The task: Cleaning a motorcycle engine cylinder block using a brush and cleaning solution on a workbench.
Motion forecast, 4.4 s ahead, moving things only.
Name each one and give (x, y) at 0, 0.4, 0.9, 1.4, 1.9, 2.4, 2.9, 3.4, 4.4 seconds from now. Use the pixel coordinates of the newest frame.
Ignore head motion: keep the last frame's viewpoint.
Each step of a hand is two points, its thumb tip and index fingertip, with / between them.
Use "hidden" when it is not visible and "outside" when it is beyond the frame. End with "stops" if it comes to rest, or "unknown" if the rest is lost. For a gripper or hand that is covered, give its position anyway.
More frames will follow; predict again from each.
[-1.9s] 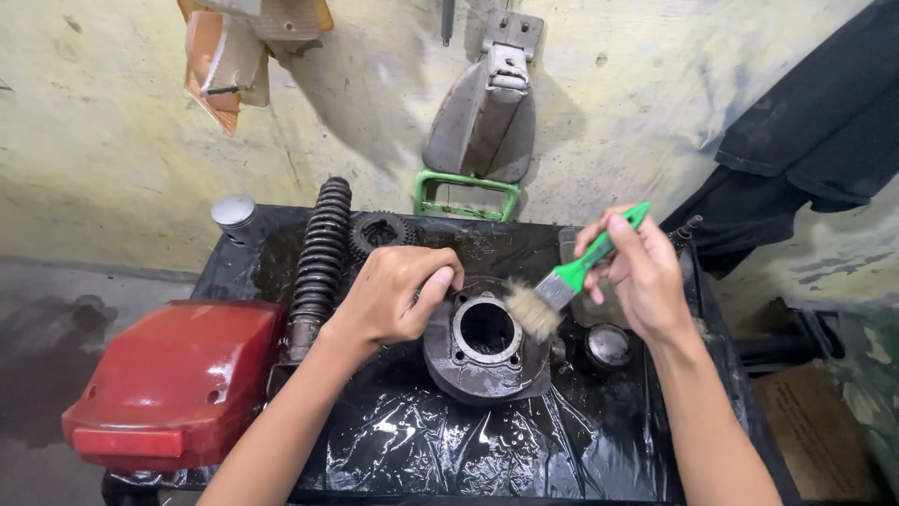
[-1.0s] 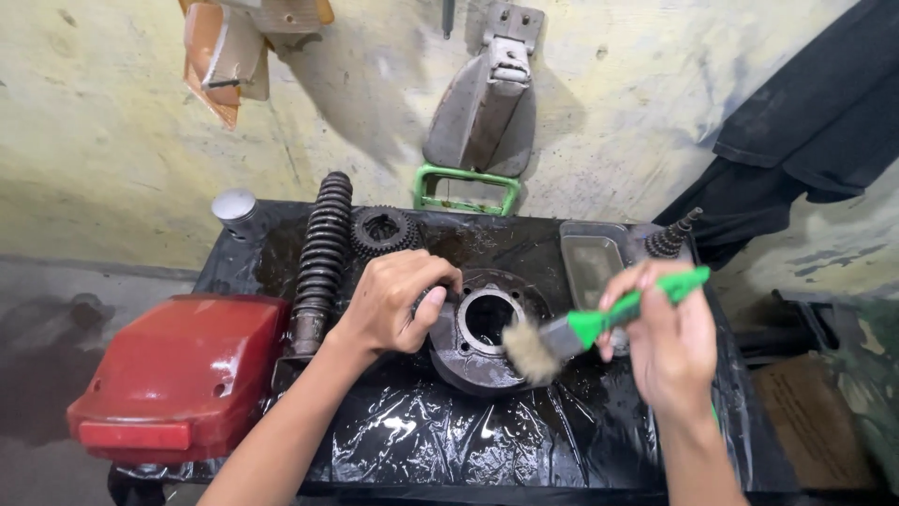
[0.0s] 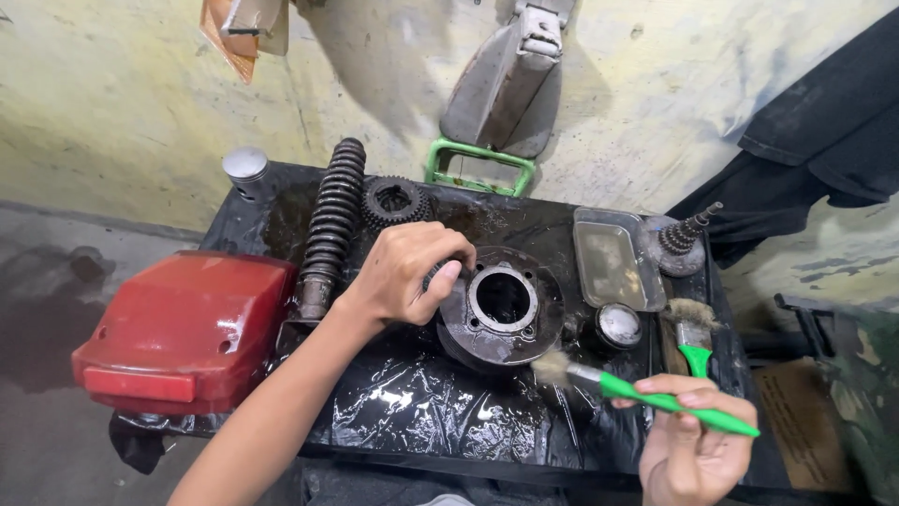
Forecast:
green-handled paintbrush: (629, 391) (632, 397) (640, 324) (633, 378) (622, 298) (624, 262) (631, 381) (648, 315) (605, 243)
right hand: (689, 414)/(690, 399) (703, 410)/(697, 402) (689, 304)/(692, 308) (695, 352)/(700, 353) (663, 247)/(661, 245) (677, 213)/(670, 214) (699, 362)/(689, 368) (707, 292)/(705, 302) (652, 206)/(649, 207)

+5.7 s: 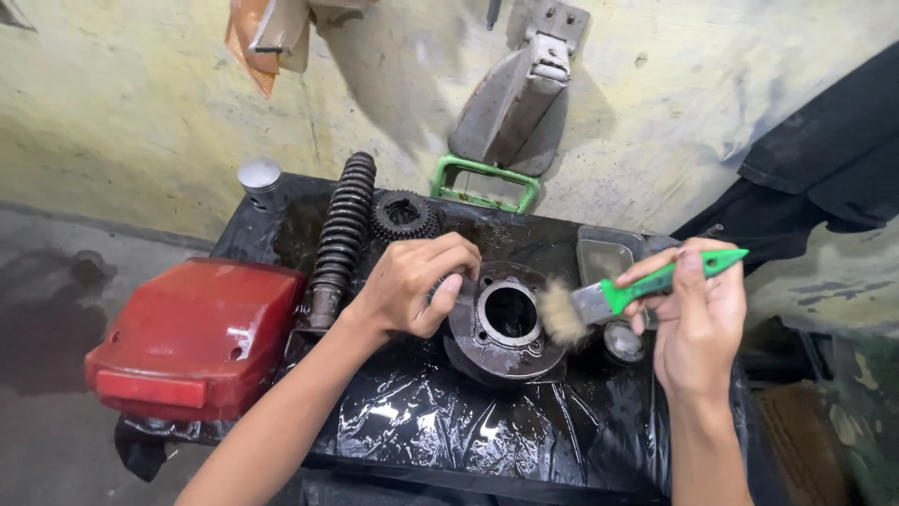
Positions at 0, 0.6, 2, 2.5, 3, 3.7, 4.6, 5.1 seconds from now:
green-handled paintbrush: (625, 292) (549, 311) (566, 240) (571, 250) (621, 250) (656, 262) (653, 339) (633, 437)
left hand: (459, 277)/(469, 281) (417, 259)/(454, 245) (433, 262)/(457, 259) (451, 274)/(468, 271) (450, 276)/(467, 275) (451, 275)/(467, 274) (458, 278)/(473, 281) (458, 278)/(473, 281)
right hand: (700, 251)/(689, 247) (580, 244)/(567, 246) (619, 198)/(618, 199) (619, 212)/(618, 211) (671, 211)/(672, 212) (675, 235)/(674, 234) (702, 315)/(706, 311) (689, 461)/(707, 453)

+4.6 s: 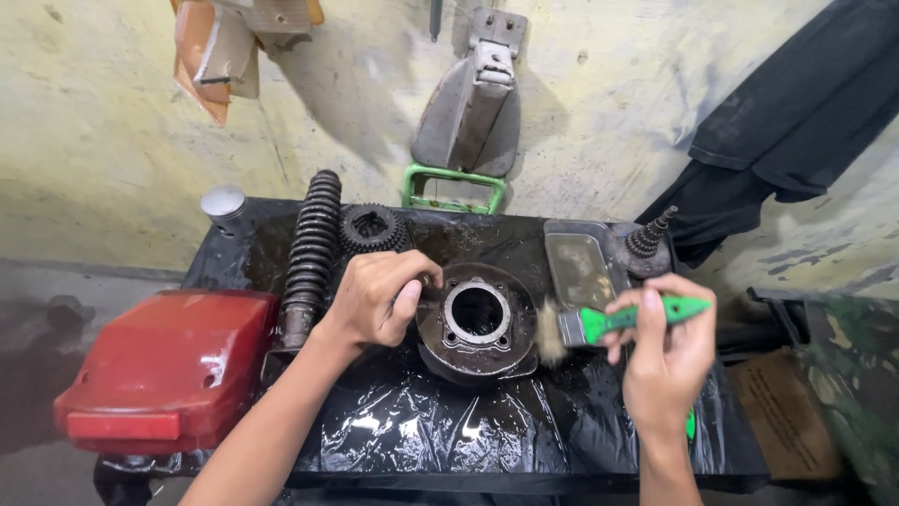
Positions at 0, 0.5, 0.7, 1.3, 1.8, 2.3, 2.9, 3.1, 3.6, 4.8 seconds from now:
green-handled paintbrush: (610, 322) (600, 418) (532, 444) (481, 420) (419, 390) (387, 365) (372, 349) (378, 376) (366, 358) (359, 375)
left hand: (417, 283)/(436, 285) (417, 283)/(436, 285) (417, 282)/(435, 284) (416, 282)/(440, 277) (387, 254)/(428, 231) (358, 238)/(386, 207) (364, 240)/(390, 209) (375, 246)/(401, 217) (407, 255)/(436, 241) (415, 254)/(431, 241)
right hand: (650, 295)/(655, 290) (652, 435)/(669, 425) outside/(558, 465) (497, 461)/(505, 446) (435, 406)/(428, 410) (400, 383)/(388, 384) (363, 377)/(367, 354) (375, 407)/(386, 383) (365, 383)/(355, 357) (373, 374)/(370, 380)

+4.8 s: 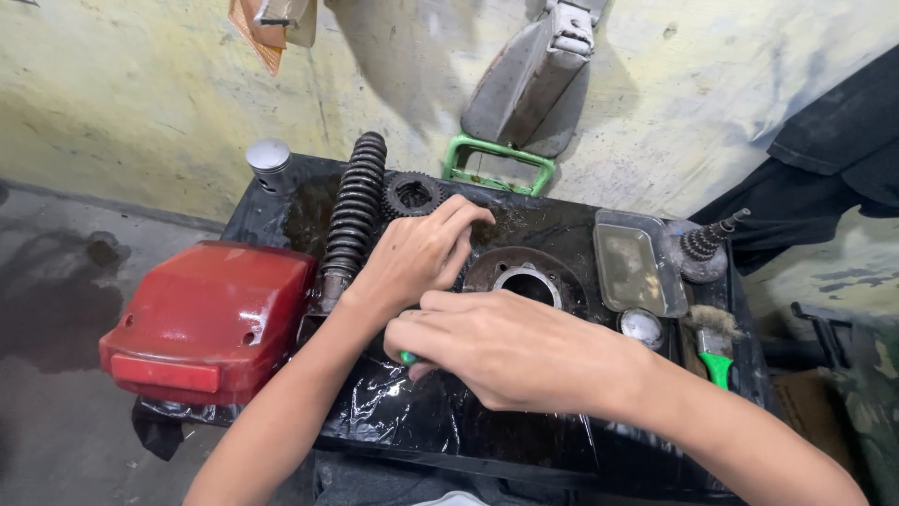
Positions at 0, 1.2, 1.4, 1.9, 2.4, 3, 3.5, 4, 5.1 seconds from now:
green-handled paintbrush: (409, 357) (427, 347) (426, 367) (456, 377) (457, 380) (592, 313) (661, 232) (666, 238) (667, 323)
left hand: (465, 231)/(484, 219) (465, 229)/(482, 215) (467, 231)/(484, 218) (468, 234)/(483, 219) (468, 233)/(485, 220) (469, 235)/(484, 221) (468, 235)/(489, 224) (470, 235)/(492, 224) (487, 248)/(492, 247)
right hand: (424, 358)/(420, 363) (426, 365)/(424, 356) (430, 384)/(432, 375) (460, 396)/(470, 387) (453, 390)/(455, 390) (599, 297)/(576, 295) (677, 205)/(679, 203) (684, 212)/(681, 211) (731, 288)/(736, 291)

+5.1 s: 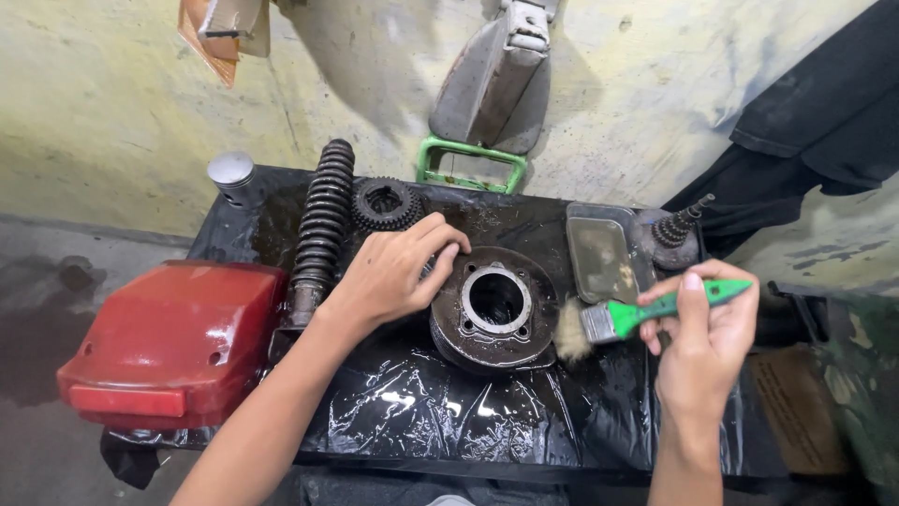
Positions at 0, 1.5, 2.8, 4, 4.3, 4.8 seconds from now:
green-handled paintbrush: (635, 313) (640, 344) (503, 260) (587, 312) (553, 297) (568, 262)
left hand: (454, 250)/(460, 249) (469, 269)/(461, 261) (475, 320)/(464, 203) (429, 254)/(459, 226) (452, 210)/(479, 191) (447, 235)/(466, 221)
right hand: (694, 275)/(699, 278) (696, 347)/(710, 354) (531, 270)/(519, 273) (636, 298)/(633, 289) (600, 265)/(599, 259) (625, 198)/(613, 188)

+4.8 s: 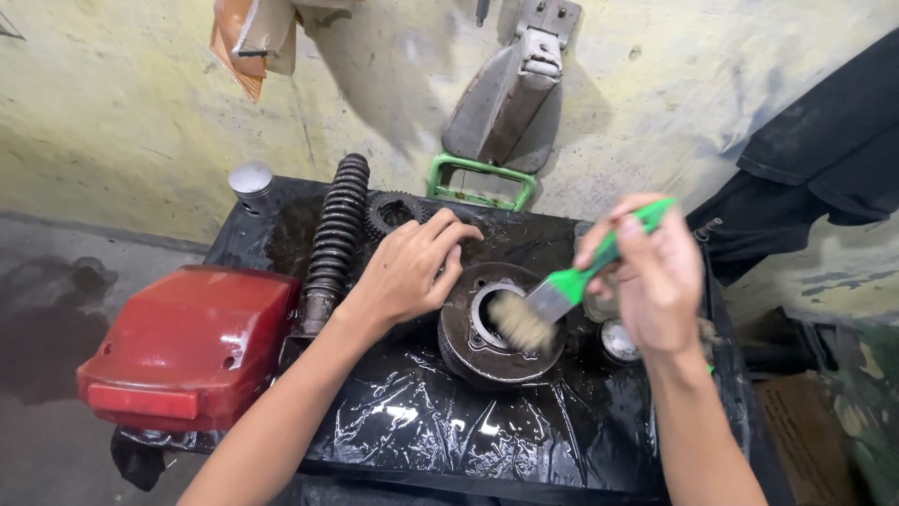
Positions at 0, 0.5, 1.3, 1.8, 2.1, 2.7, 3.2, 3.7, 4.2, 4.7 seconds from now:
green-handled paintbrush: (576, 280) (604, 275) (605, 368) (631, 373) (618, 283) (462, 238) (460, 394) (525, 429) (525, 442) (518, 455)
left hand: (458, 250)/(476, 237) (453, 256)/(464, 256) (450, 268)/(463, 263) (447, 269)/(463, 263) (443, 269)/(459, 265) (400, 232)/(426, 222) (390, 224)/(411, 212) (449, 276)/(468, 273) stops
right hand: (633, 220)/(621, 209) (666, 225)/(655, 218) (674, 358)/(670, 347) (698, 359)/(699, 354) (665, 238)/(661, 238) (455, 217)/(451, 214) (463, 404)/(459, 400) (542, 447)/(537, 472) (521, 469)/(528, 472) (505, 484)/(536, 498)

